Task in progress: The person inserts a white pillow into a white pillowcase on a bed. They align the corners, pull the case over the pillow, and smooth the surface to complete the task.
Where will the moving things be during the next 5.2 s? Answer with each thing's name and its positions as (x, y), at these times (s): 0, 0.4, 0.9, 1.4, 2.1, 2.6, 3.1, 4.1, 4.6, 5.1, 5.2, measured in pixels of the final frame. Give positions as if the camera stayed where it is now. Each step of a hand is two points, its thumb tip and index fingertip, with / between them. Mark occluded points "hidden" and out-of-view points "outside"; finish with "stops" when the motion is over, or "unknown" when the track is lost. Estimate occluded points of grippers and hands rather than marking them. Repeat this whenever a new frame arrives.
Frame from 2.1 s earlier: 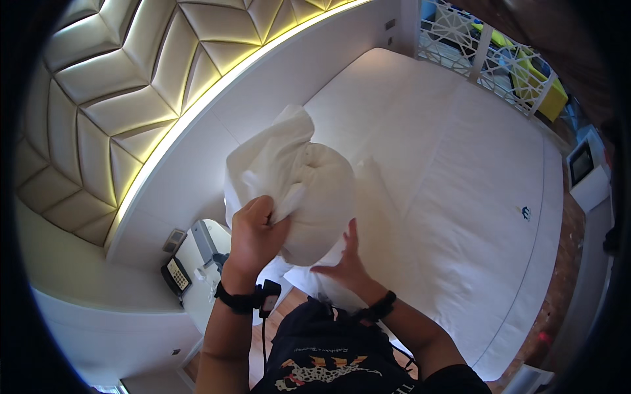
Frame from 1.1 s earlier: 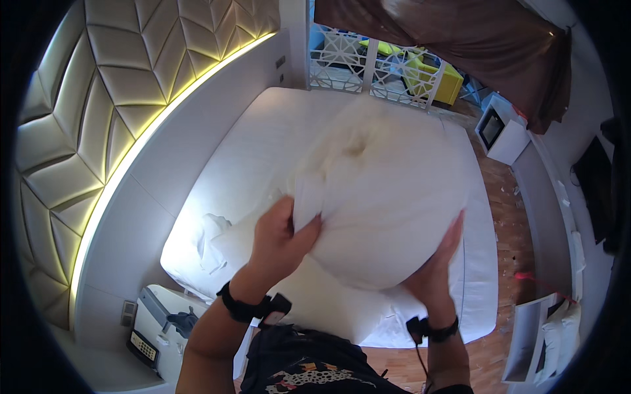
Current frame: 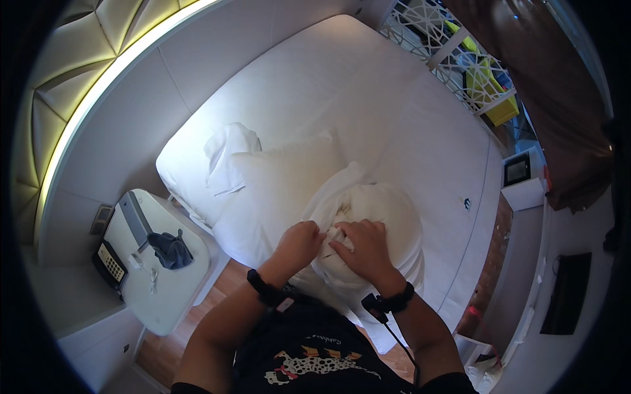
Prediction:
left hand: (322, 237)/(314, 234) (315, 230)/(317, 235) (316, 245)/(306, 247) (317, 242)/(310, 247) (343, 255)/(338, 251) (310, 238)/(302, 239) (312, 234)/(310, 231) (310, 235)/(311, 231) (311, 232)/(311, 230) (310, 224)/(310, 227) (308, 225)/(308, 229)
right hand: (333, 245)/(338, 224) (334, 250)/(332, 232) (327, 256)/(323, 241) (331, 258)/(332, 252) (345, 246)/(340, 227) (337, 248)/(335, 241) (340, 249)/(337, 241) (338, 249)/(339, 239) (336, 248)/(332, 244) stops

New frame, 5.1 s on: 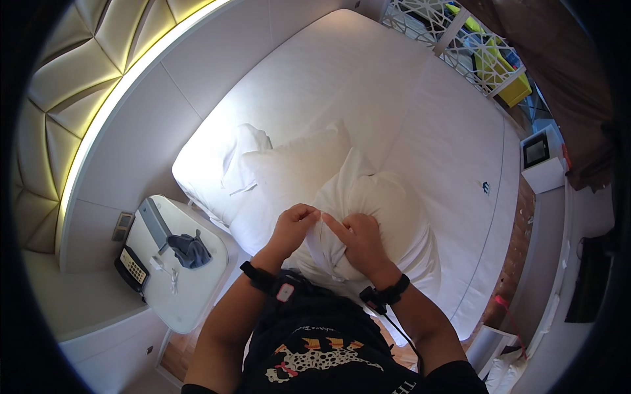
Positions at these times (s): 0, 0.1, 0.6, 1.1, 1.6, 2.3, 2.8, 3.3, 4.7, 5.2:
left hand: (317, 213)/(318, 216) (316, 214)/(317, 219) (319, 219)/(320, 216) (323, 215)/(320, 216) (322, 228)/(321, 225) (330, 214)/(330, 212) (326, 224)/(326, 228) (319, 222)/(312, 219) (316, 233)/(312, 230) (328, 240)/(327, 229)
right hand: (343, 236)/(339, 229) (343, 237)/(339, 230) (344, 237)/(338, 230) (347, 236)/(343, 230) (345, 239)/(337, 231) (356, 237)/(350, 226) (350, 232)/(345, 223) (339, 238)/(339, 234) (337, 233)/(336, 227) (340, 232)/(339, 226)

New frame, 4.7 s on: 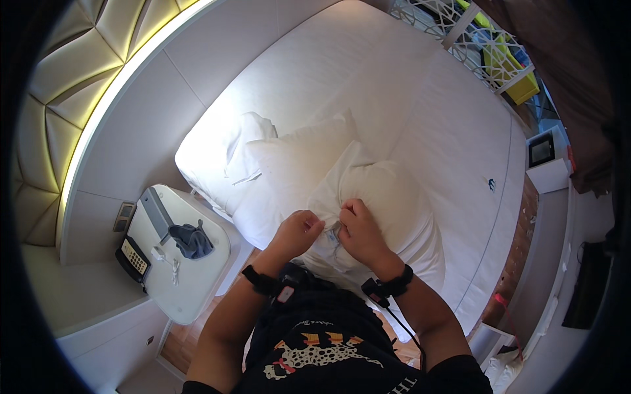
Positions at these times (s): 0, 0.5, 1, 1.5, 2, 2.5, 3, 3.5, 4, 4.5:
white pillow in pillowcase: (377, 229) (375, 227) (377, 226) (376, 226) (376, 226) (376, 227) (375, 227) (355, 232) (350, 227) (350, 229)
left hand: (321, 225)/(316, 222) (333, 233)/(332, 221) (334, 232)/(329, 223) (326, 229)/(324, 221) (323, 224)/(323, 224) (323, 231)/(318, 226) (306, 222)/(303, 222) (275, 211)/(281, 209) (269, 215)/(267, 216) (312, 204)/(308, 204)
right hand: (343, 226)/(342, 220) (346, 225)/(345, 219) (340, 224)/(342, 221) (335, 223)/(335, 221) (336, 222)/(340, 220) (336, 223)/(338, 220) (349, 214)/(345, 205) (322, 207)/(323, 193) (342, 224)/(341, 188) (348, 238)/(344, 203)

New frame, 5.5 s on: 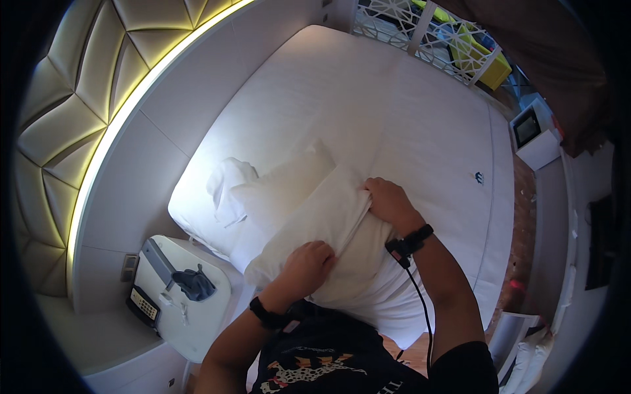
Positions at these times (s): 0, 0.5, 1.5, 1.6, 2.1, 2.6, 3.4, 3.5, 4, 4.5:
white pillow in pillowcase: (345, 251) (350, 259) (352, 265) (351, 267) (350, 257) (353, 255) (355, 260) (355, 258) (352, 265) (347, 270)
left hand: (334, 260)/(329, 259) (344, 253)/(333, 215) (323, 292)/(321, 289) (319, 291)/(316, 288) (321, 292)/(317, 287) (280, 255)/(267, 263) (330, 261)/(326, 254) (331, 260)/(325, 254) (319, 292)/(314, 299) (331, 290)/(319, 281)
right hand: (365, 199)/(368, 190) (368, 216)/(367, 203) (346, 248)/(344, 241) (336, 261)/(333, 253) (326, 279)/(322, 273) (325, 289)/(325, 287) (350, 270)/(352, 263) (357, 268)/(359, 261) (329, 292)/(338, 287) (347, 242)/(357, 243)

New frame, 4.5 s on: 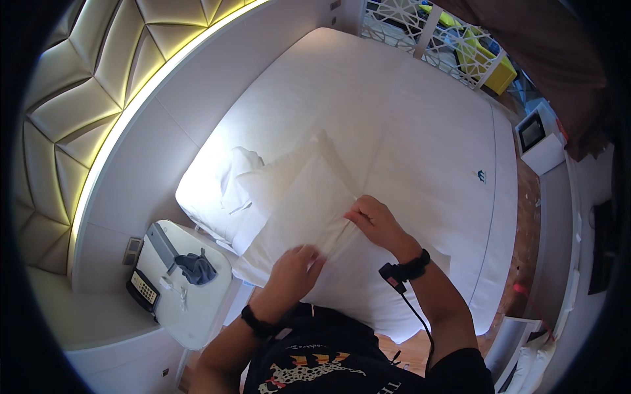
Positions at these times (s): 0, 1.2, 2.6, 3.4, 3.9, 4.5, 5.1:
white pillow in pillowcase: (345, 246) (334, 242) (368, 242) (329, 247) (345, 232) (364, 226) (355, 215)
left hand: (329, 266)/(317, 258) (290, 281)/(282, 279) (294, 260)/(300, 218) (264, 161)/(257, 147) (303, 222)/(309, 193) (338, 206)/(335, 181) (289, 181)/(264, 185)
right hand: (345, 217)/(355, 219) (351, 185)/(352, 177) (390, 301)/(405, 288) (433, 280)/(434, 273) (370, 255)/(388, 240) (387, 261)/(412, 257) (376, 244)/(399, 230)

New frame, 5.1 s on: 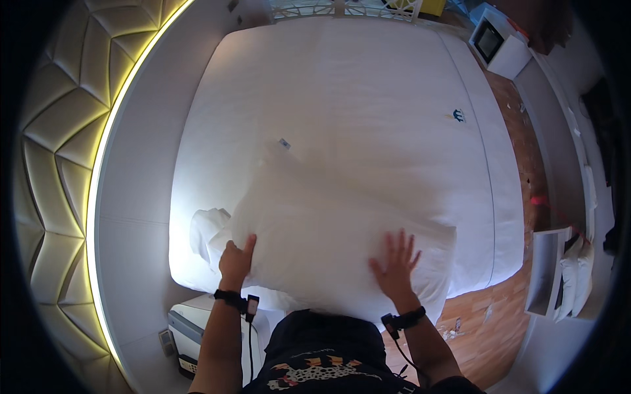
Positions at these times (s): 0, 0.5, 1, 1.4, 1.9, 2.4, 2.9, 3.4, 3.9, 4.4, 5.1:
white pillow in pillowcase: (335, 241) (311, 255) (329, 254) (334, 256) (328, 256) (319, 254) (310, 247) (237, 195) (203, 220) (176, 198) (196, 202)
left hand: (253, 237)/(234, 247) (244, 279)/(227, 275) (305, 237)/(276, 207) (282, 242)/(250, 220) (309, 295)/(288, 261) (272, 294)/(242, 296) (302, 288)/(296, 279) (190, 210)/(193, 199) (206, 253)/(209, 251) (144, 210)/(143, 213) (210, 268)/(222, 273)
right hand: (370, 262)/(389, 236) (335, 274)/(350, 240) (331, 295)/(345, 263) (368, 307)/(394, 280) (327, 305)/(334, 274) (382, 257)/(402, 213) (387, 235)/(394, 227) (301, 175)/(305, 176) (211, 185)/(217, 199) (201, 184)/(204, 194) (232, 232)/(243, 231)

